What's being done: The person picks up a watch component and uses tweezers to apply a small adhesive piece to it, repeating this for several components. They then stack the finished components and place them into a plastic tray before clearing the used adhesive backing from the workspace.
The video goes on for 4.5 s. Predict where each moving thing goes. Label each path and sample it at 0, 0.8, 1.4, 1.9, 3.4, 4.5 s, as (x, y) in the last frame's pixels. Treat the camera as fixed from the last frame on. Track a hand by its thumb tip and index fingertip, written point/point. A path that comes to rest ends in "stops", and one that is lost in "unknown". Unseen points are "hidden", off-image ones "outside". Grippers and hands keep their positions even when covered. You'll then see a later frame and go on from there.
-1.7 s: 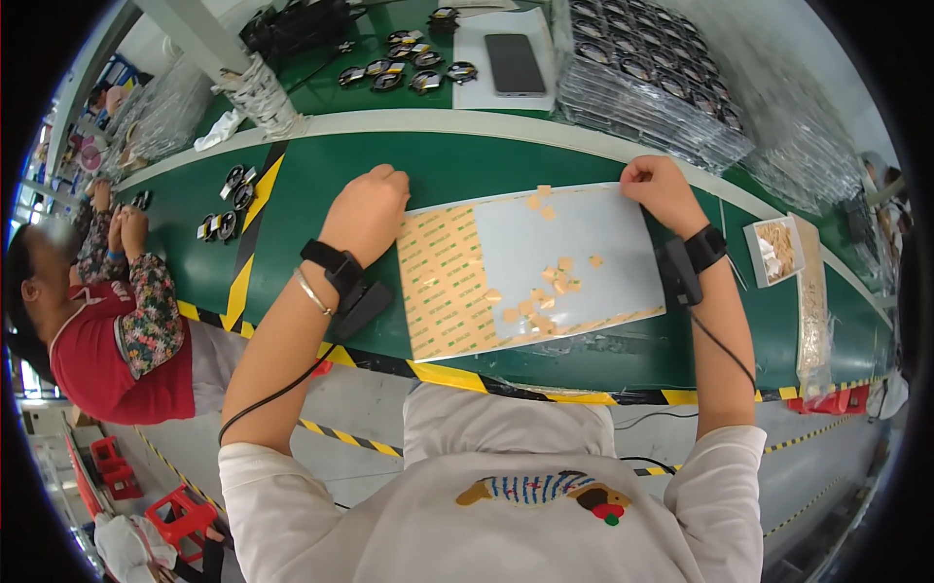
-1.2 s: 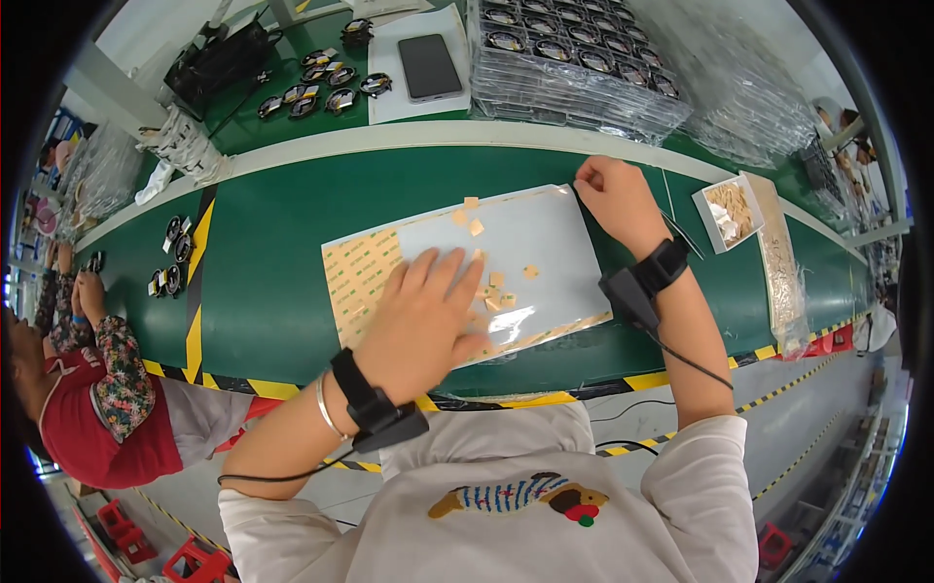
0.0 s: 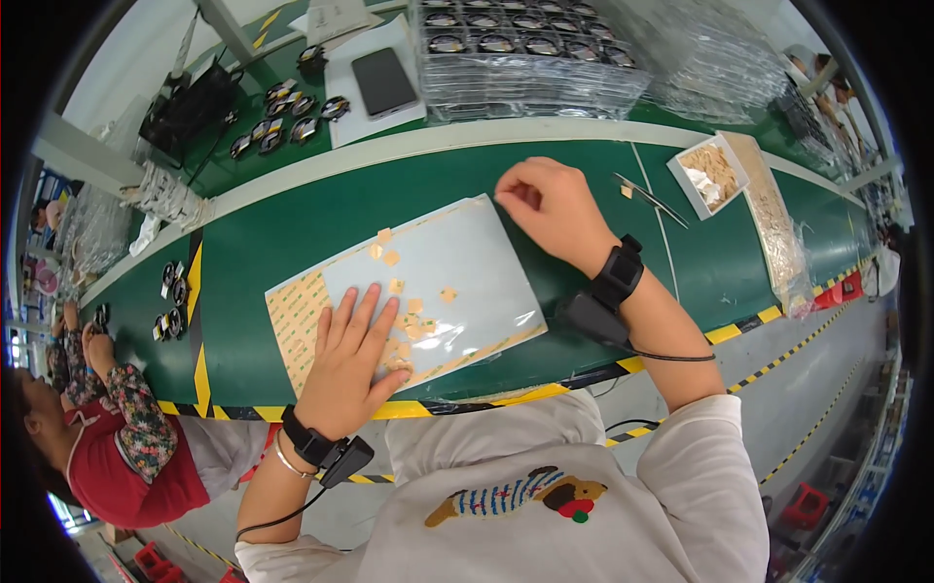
adhesive sheet with white and tan backing: (409, 299) (477, 270) (477, 270) (481, 256) (732, 135) (652, 72)
left hand: (405, 372)/(394, 302) (349, 346)/(314, 296) (385, 338)/(340, 294) (427, 336)/(402, 289) (688, 143)/(687, 142) (594, 102)/(588, 87)
right hand: (506, 204)/(503, 193) (621, 196)/(627, 191) (596, 253)/(609, 235) (593, 239)/(592, 209) (748, 214)/(750, 203) (736, 222)/(739, 216)

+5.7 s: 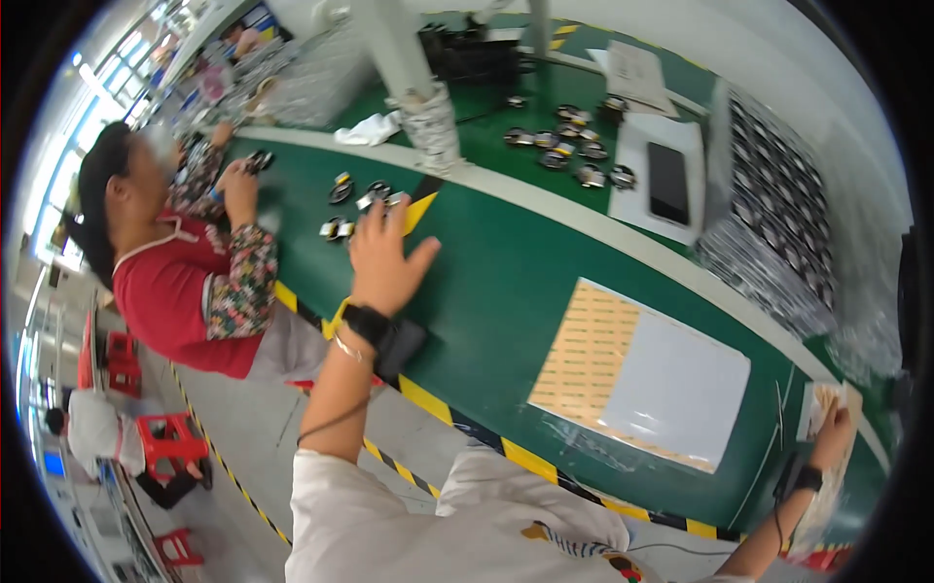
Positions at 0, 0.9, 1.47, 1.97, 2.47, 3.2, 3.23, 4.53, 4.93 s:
adhesive sheet with white and tan backing: (642, 373) (642, 373) (700, 377) stops
metal tweezers: (784, 398) (784, 398) (790, 385) (758, 399) (758, 399) (758, 399) (758, 399) (758, 399) (762, 390)
round black watch component: (341, 189) (488, 247) stops
clear plastic tray: hidden hidden hidden (891, 269) (884, 250) (884, 236) (883, 237) (873, 248) (873, 248)
left hand: (432, 247)/(405, 199) (507, 309)/(523, 260) (635, 431)/(671, 401) outside/(770, 543) (667, 368)/(680, 335) (599, 120)/(607, 90) (600, 120)/(610, 91) (556, 158)/(564, 134) (529, 340)/(539, 308)
right hand: (835, 401)/(833, 415) (789, 400)/(797, 394) (786, 400)/(790, 395) (829, 358)/(836, 355) (870, 273)/(876, 280) (896, 286)/(901, 298) (890, 293)/(896, 309) (833, 386)/(839, 385) (765, 408)/(771, 405)

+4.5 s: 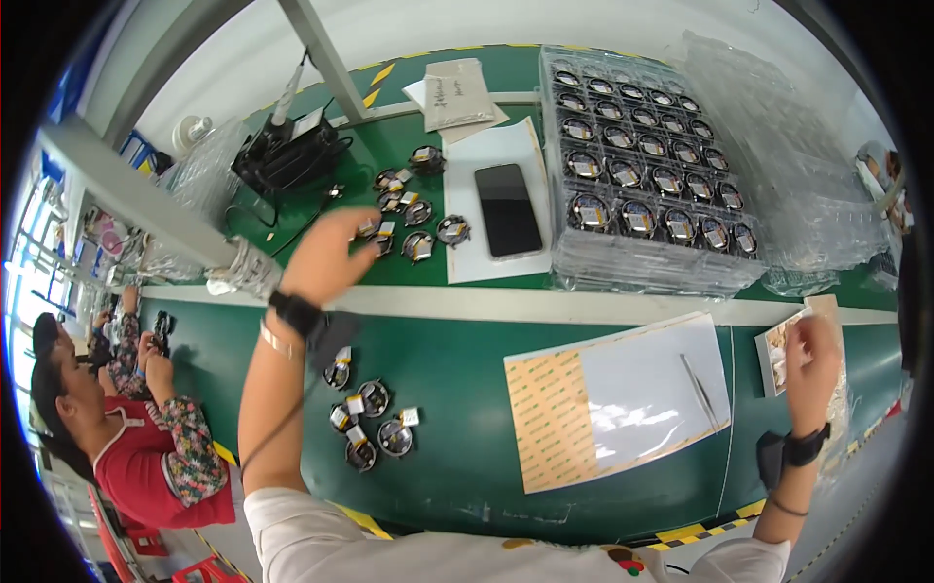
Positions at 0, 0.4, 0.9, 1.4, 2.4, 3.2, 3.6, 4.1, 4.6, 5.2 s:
metal tweezers: (699, 391) (703, 377) (680, 354) (690, 355) (688, 357) (686, 362) stops
round black watch component: (454, 229) (454, 229) (454, 229) (403, 182) (413, 204) stops
round black watch component: (417, 246) (417, 246) (417, 246) (417, 246) hidden (382, 245) (389, 250) (358, 233) (338, 230) hidden
round black watch component: (342, 234) (342, 234) (342, 234) (342, 234) (342, 234) (342, 234) (342, 234) (330, 220) (319, 207) (343, 202)
left hand: (373, 251)/(374, 219) (412, 440)/(407, 411) (447, 284)/(432, 253) (417, 187)/(396, 179) (422, 238)/(391, 230) (387, 269)/(373, 243) (391, 270)/(379, 240) (362, 249)/(352, 223) (333, 226)/(320, 217) (354, 227)/(332, 207)
right hand: (791, 335)/(798, 331) (716, 389)/(722, 383) (697, 371)/(701, 369) (701, 380)/(707, 378) (702, 383)/(708, 380) (700, 389)/(707, 384) stops

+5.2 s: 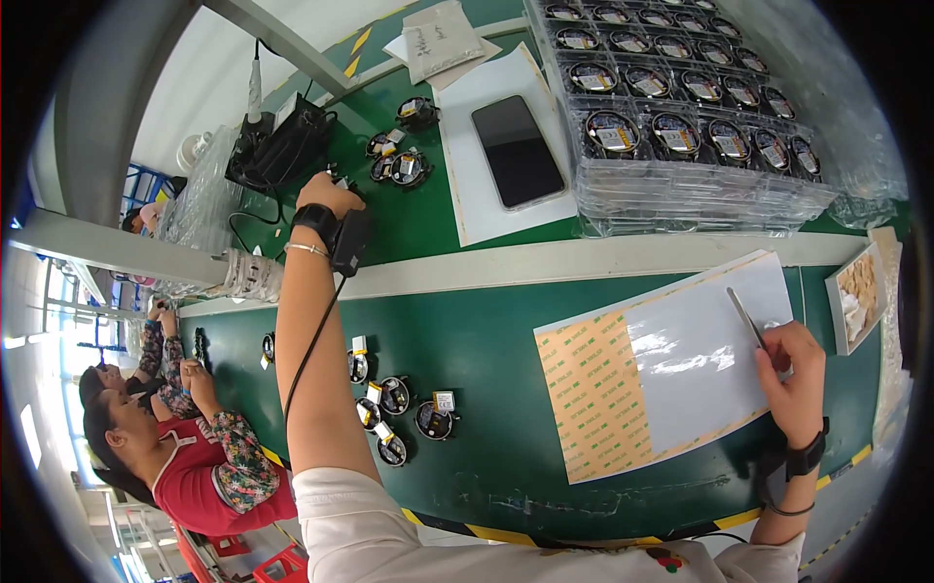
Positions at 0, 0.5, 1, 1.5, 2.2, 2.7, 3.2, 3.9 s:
round black watch component: (409, 168) (398, 160) (410, 161) (432, 155) (424, 100) (413, 107) stops
round black watch component: (341, 182) (375, 157) (380, 166) hidden hidden hidden hidden hidden
left hand: (360, 205)/(335, 189) (383, 178)/(385, 140) (382, 191)/(382, 148) (409, 169)/(438, 142) (438, 124)/(423, 102) (385, 110)/(376, 92) (391, 144)/(378, 129) (407, 214)/(415, 176)

